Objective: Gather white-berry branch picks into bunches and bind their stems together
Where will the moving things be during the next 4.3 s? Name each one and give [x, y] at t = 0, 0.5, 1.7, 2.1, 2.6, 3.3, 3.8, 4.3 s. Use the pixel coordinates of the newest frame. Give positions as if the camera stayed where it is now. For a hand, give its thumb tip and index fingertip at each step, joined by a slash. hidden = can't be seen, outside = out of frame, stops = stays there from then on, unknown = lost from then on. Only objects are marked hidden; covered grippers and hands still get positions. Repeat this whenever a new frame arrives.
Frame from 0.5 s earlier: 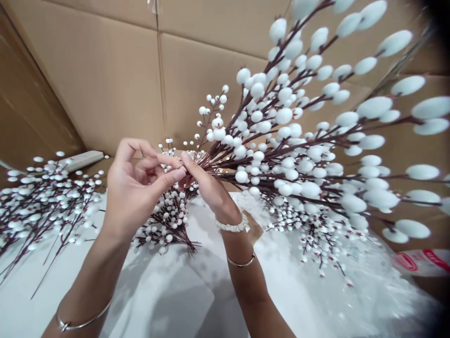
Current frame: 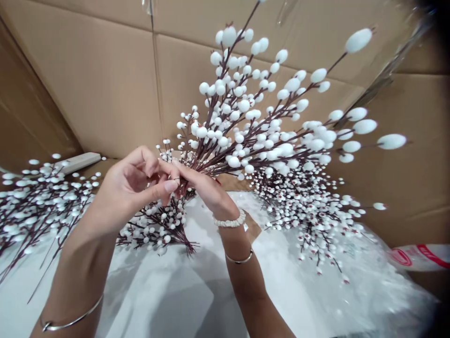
bunch of white-berry branches: [257, 127] [259, 127] [254, 127] [267, 122] [251, 118] [248, 127] [237, 123] [239, 115]
left hand: [181, 187]/[149, 179] [182, 199]/[155, 177] [178, 178]/[143, 170] [170, 182]/[167, 175] [172, 169]/[172, 173] [176, 168]/[182, 167] [179, 169]/[183, 164] [181, 171]/[185, 167]
right hand: [171, 158]/[168, 188] [171, 155]/[165, 186] [168, 162]/[141, 167] [167, 160]/[171, 203] [167, 163]/[172, 205] [180, 155]/[170, 202] [180, 159]/[175, 208] [182, 158]/[179, 212]

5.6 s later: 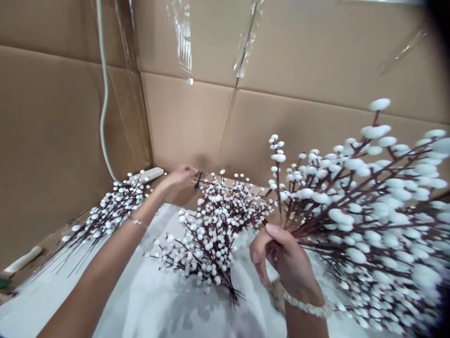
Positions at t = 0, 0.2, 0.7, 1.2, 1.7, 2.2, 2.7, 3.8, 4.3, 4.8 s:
bunch of white-berry branches: [362, 207] [374, 203] [410, 213] [412, 213] [387, 208] [361, 203] [343, 201] [350, 202] [342, 198] [402, 214]
black power plug with cord: hidden hidden hidden [157, 157] [160, 161] [162, 163] [160, 162] [161, 164] [164, 167] [167, 171]
right hand: [263, 225]/[254, 265] [277, 224]/[266, 260] [303, 226]/[294, 261] [310, 220]/[300, 250] [305, 216]/[296, 242] [291, 212]/[282, 238] [279, 211]/[271, 237] [286, 210]/[279, 234] [287, 208]/[278, 233] [287, 204]/[274, 228]

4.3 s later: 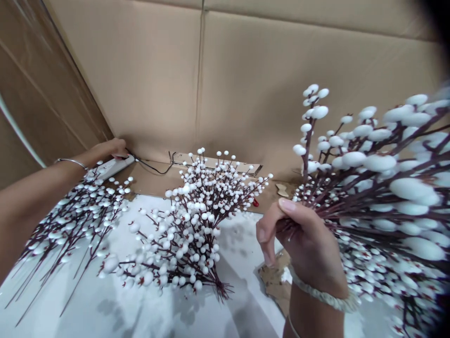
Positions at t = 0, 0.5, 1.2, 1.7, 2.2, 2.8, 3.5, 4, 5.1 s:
bunch of white-berry branches: [380, 178] outside hidden hidden [408, 165] [446, 184] [445, 180] [390, 161] outside
right hand: [278, 199]/[265, 241] [278, 193]/[259, 232] [284, 211]/[232, 246] [269, 237]/[234, 331] [244, 238]/[219, 318] [256, 222]/[228, 317] [250, 239]/[215, 306] [220, 235]/[207, 289] [218, 234]/[211, 273]

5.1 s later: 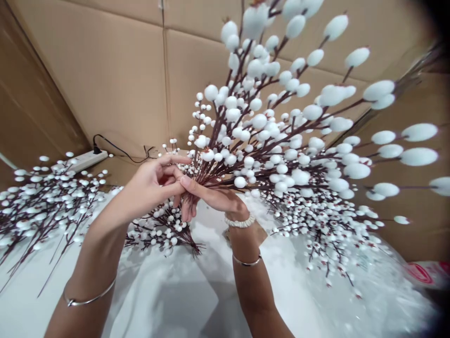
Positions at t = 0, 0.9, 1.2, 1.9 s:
bunch of white-berry branches: [278, 131] [278, 139] [294, 157] [274, 141]
left hand: [195, 182]/[191, 165] [195, 172]/[190, 166] [194, 168]/[186, 167] [191, 177]/[199, 167]
right hand: [177, 175]/[176, 210] [187, 162]/[178, 202] [186, 158]/[182, 195] [179, 168]/[171, 196]

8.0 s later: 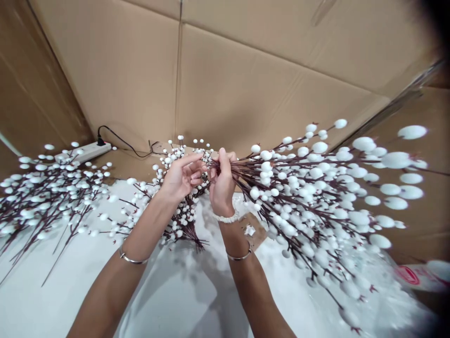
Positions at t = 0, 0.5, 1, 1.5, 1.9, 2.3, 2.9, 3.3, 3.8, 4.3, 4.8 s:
bunch of white-berry branches: [309, 192] [302, 188] [304, 181] [291, 181] [280, 176] [277, 171] [290, 174] [294, 177] [294, 180] [300, 173] [307, 166]
left hand: [204, 155]/[198, 160] [213, 164]/[198, 154] [217, 162]/[194, 151] [217, 161]/[192, 157] [220, 162]/[198, 158] [215, 161]/[197, 159] [214, 160]/[196, 163] [211, 159]/[194, 165] [212, 159]/[195, 167] [209, 157]/[192, 168] [213, 159]/[193, 165]

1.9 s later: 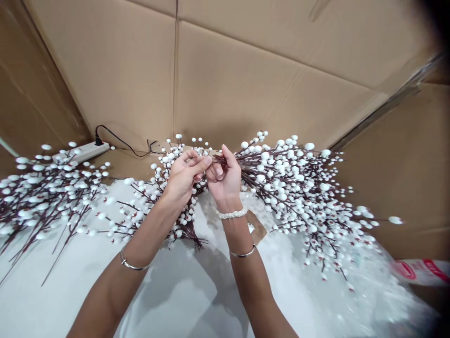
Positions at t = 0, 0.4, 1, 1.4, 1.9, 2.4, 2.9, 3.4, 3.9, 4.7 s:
bunch of white-berry branches: [278, 174] [275, 169] [288, 171] [292, 175] [291, 178] [297, 171] [304, 163] [309, 160] [298, 155] [270, 143]
left hand: [218, 161]/[196, 157] [213, 160]/[195, 158] [211, 159]/[194, 161] [209, 158]/[192, 164] [210, 158]/[192, 166] [206, 156]/[190, 166] [210, 158]/[190, 164] [216, 156]/[188, 158] [218, 160]/[190, 160] [213, 163]/[187, 160]
right hand: [222, 145]/[224, 163] [218, 144]/[218, 162] [221, 142]/[221, 161] [221, 144]/[222, 160] [223, 144]/[223, 161] [216, 146]/[220, 162] [212, 148]/[218, 167] [217, 150]/[219, 165] [221, 151]/[222, 166] [216, 154]/[213, 157]

